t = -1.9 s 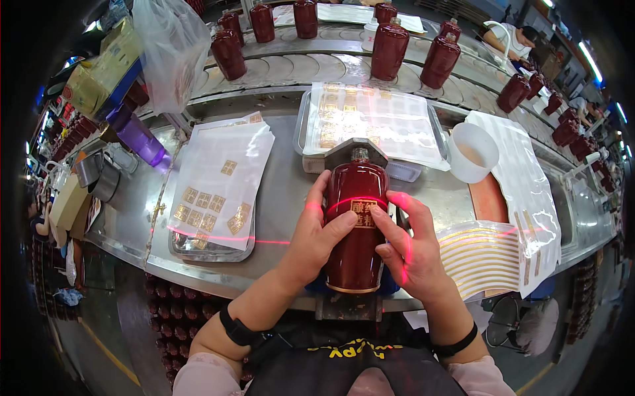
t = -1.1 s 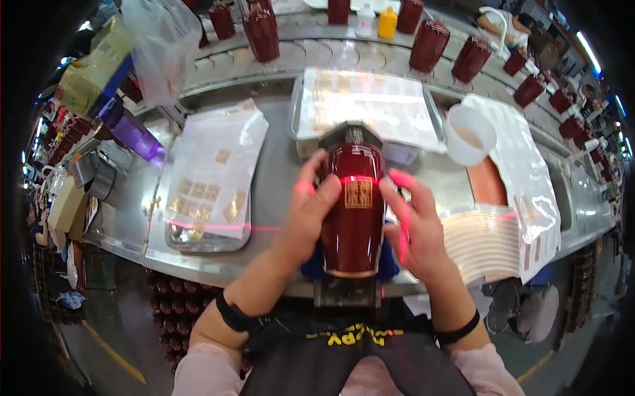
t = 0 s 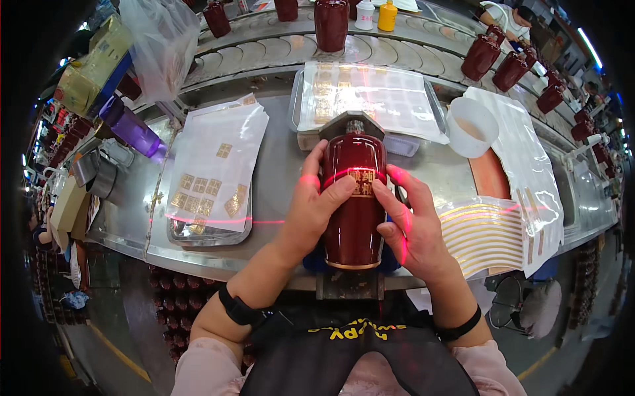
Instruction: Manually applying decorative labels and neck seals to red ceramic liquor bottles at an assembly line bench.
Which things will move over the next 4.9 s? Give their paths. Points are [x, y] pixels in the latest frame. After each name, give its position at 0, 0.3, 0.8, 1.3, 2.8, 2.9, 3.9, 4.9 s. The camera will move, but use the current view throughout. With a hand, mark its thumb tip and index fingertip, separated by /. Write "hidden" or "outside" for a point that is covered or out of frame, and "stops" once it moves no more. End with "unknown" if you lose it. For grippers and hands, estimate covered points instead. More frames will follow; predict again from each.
green plastic scraper: [395, 190] [411, 197] [374, 206] [404, 214] [386, 143] [376, 158] [394, 190] [395, 201]
left hand: [351, 179]/[331, 144] [351, 181]/[329, 146] [330, 172]/[329, 147] [345, 178]/[330, 147] [349, 183]/[330, 145] [349, 182]/[328, 145] [345, 181]/[320, 137] [351, 179]/[360, 144]
right hand: [377, 225]/[373, 187] [407, 200]/[414, 164] [379, 199]/[373, 184] [401, 210]/[401, 202] [378, 159]/[382, 142] [375, 159]/[379, 142] [398, 173]/[396, 167] [393, 202]/[399, 192]

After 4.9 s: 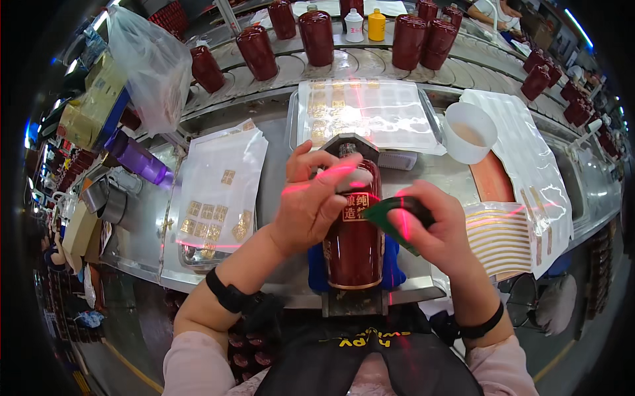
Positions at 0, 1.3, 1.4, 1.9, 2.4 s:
red ceramic bottle with square gold label: [353, 226] [352, 235] [356, 240] [193, 371] [167, 294]
green plastic scraper: [394, 217] [366, 234] [374, 201] [421, 196] hidden
left hand: [348, 199]/[357, 162] [350, 160]/[356, 169] [358, 163]/[359, 171] [144, 353]/[153, 328] [151, 282]/[147, 284]
right hand: [392, 218]/[398, 208] [368, 240]/[361, 227] [382, 213]/[376, 195] [447, 188]/[426, 149] [237, 261]/[214, 252]

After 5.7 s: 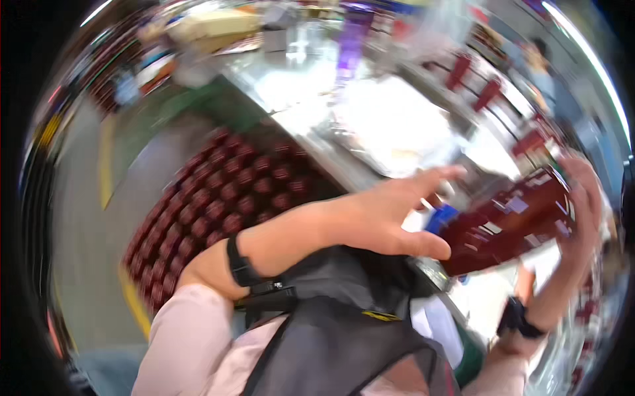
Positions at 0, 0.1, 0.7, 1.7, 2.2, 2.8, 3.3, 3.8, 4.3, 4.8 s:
red ceramic bottle: [508, 222] [493, 222] [481, 227] [480, 229] [472, 235] [471, 230] [475, 228] [485, 226] stops
green plastic scraper: hidden [541, 229] [488, 261] hidden hidden hidden hidden [536, 230] [516, 221] [515, 222]
gold two-character decal: hidden hidden hidden hidden hidden [542, 233] [532, 230] [512, 225] [494, 219] [490, 217]
left hand: [442, 252]/[459, 168] [490, 240]/[500, 182] [494, 206]/[494, 224] [447, 268]/[469, 207] [438, 271]/[461, 214] [438, 269]/[462, 207] [442, 264]/[467, 204] [456, 260]/[476, 200] [493, 225]/[479, 185] [491, 222]/[478, 186]
right hand: [570, 195]/[566, 169] [551, 187]/[543, 178] [505, 227]/[502, 218] [520, 218]/[519, 200] [530, 227]/[527, 225] [550, 227]/[552, 229] [533, 245]/[533, 246] [524, 220]/[528, 222] [503, 212]/[509, 215] [510, 218]/[516, 207]

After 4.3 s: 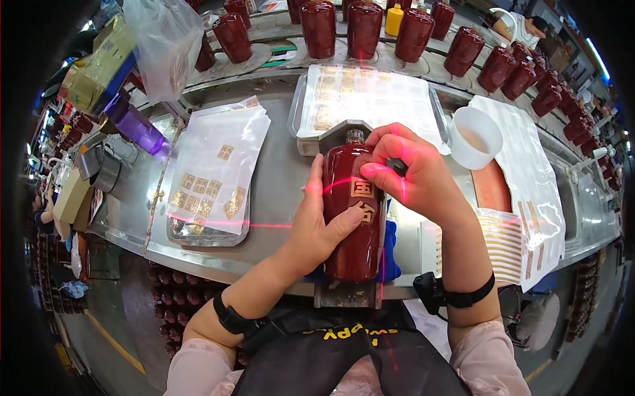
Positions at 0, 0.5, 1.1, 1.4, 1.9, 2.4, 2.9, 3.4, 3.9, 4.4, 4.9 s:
left hand: [360, 210]/[321, 159] [354, 211]/[321, 161] [344, 178]/[327, 147] [354, 172]/[340, 145] [354, 176]/[338, 145] [342, 175]/[334, 145] [353, 210]/[326, 153] [354, 213]/[324, 155] [346, 169]/[335, 149] stops
right hand: [368, 173]/[381, 169] [386, 169]/[382, 150] [371, 205]/[369, 166] [369, 203]/[368, 165] [369, 201]/[367, 163] stops

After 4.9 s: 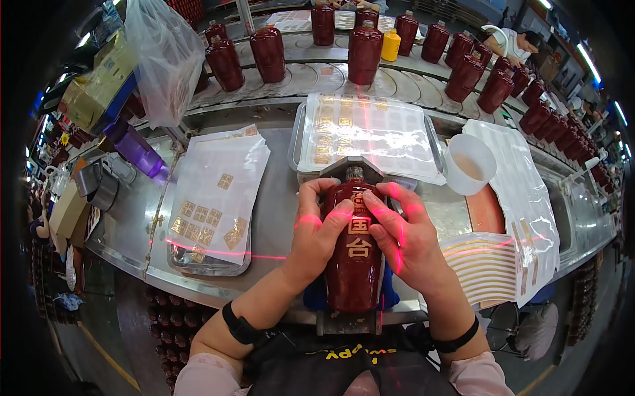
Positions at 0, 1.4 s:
left hand: [347, 205]/[336, 184] [363, 255]/[345, 182]
right hand: [372, 231]/[367, 197] [390, 183]/[388, 174]

